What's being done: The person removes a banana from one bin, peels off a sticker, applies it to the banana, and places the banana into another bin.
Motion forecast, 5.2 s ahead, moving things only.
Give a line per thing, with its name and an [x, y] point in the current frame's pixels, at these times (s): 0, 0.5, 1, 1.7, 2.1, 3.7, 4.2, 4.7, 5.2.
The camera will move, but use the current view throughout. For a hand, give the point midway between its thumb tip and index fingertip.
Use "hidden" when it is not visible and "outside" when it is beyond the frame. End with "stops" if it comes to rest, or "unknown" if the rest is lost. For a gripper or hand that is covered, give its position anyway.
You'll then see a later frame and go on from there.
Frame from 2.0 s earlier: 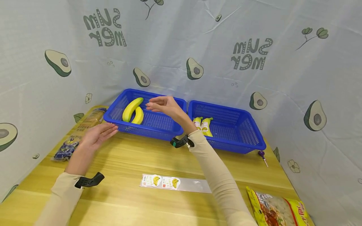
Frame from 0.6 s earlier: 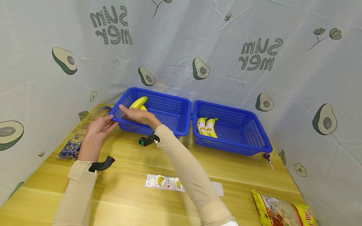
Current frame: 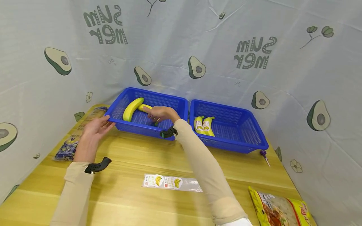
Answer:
yellow banana: [148, 109] [153, 110] [152, 109] [152, 109] [153, 108] [172, 105] [177, 110] [181, 120] [185, 129]
left hand: [111, 116] [107, 117] [106, 117] [108, 117] [108, 117] [114, 116] [112, 107] [149, 111] [170, 129]
right hand: [150, 113] [167, 110] [166, 110] [168, 113] [168, 110] [191, 107] [198, 113] [202, 122] [206, 131]

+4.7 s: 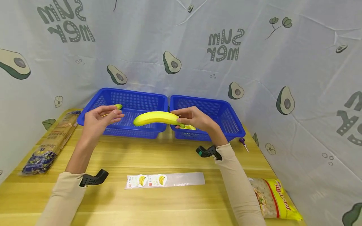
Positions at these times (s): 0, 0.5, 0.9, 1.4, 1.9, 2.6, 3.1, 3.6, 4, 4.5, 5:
yellow banana: [159, 117] [163, 125] [166, 133] [170, 144] [169, 149] stops
left hand: [123, 110] [148, 127] [155, 136] [160, 147] [160, 153] [161, 153] [158, 154] [151, 178] [150, 183] [151, 182] [157, 178]
right hand: [180, 117] [184, 125] [186, 137] [188, 148] [186, 154] [186, 154] [187, 154] [186, 154] [185, 153] [186, 152] [182, 150]

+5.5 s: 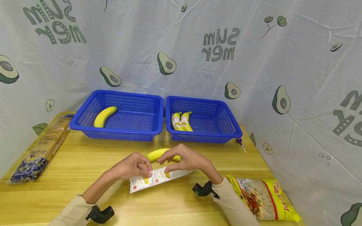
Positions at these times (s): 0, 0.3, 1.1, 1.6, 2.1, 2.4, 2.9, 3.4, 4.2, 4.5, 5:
white sticker backing strip: [170, 175] [171, 174] [171, 174] [171, 174] [170, 173] [171, 172] [171, 172] [169, 183] stops
banana label sticker: [162, 175] [164, 174] [165, 175] [165, 175] [164, 173] [164, 173] [167, 172] [170, 162] [167, 155] [169, 152] [167, 151]
left hand: [156, 177] [159, 174] [162, 176] [162, 176] [160, 174] [159, 174] [158, 176] [159, 183] [164, 155] [165, 152] [164, 149]
right hand: [167, 169] [163, 173] [165, 174] [169, 173] [174, 170] [175, 168] [177, 167] [182, 159] [179, 151] [179, 149] [178, 147]

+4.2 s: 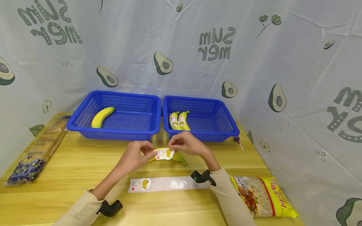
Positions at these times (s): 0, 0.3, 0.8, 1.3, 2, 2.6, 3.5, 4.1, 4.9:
left hand: [162, 155] [163, 151] [162, 148] [161, 150] [163, 151] [169, 156] [167, 160] [165, 162] [165, 154]

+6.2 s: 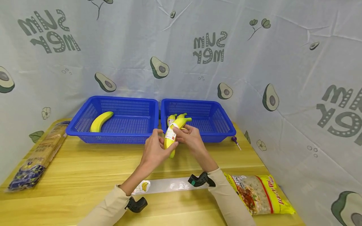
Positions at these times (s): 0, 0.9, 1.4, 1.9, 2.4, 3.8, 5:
yellow banana: [173, 132] [191, 113] [192, 109] [191, 106] [191, 105] [189, 114] [187, 121]
banana label sticker: [171, 132] [191, 109] [191, 105] [191, 103] [191, 102] [189, 111] [187, 121]
left hand: [176, 138] [172, 140] [171, 135] [171, 133] stops
right hand: [182, 127] [200, 106] [201, 102] [201, 100] [200, 100] [198, 109] [195, 120]

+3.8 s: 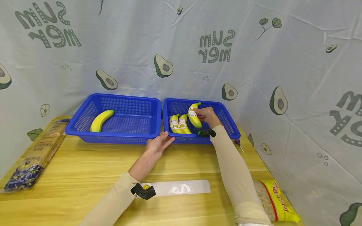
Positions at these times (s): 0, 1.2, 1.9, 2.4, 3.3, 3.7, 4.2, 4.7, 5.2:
yellow banana: [193, 115] [190, 122] stops
banana label sticker: [193, 112] [190, 122] stops
left hand: [172, 134] [173, 134] [173, 135] [174, 134] [166, 139] [146, 143] [116, 143] [84, 141] [67, 131]
right hand: [201, 110] [199, 121] [201, 119] [205, 112] [196, 100] [180, 102] [164, 106] [152, 109] [137, 112]

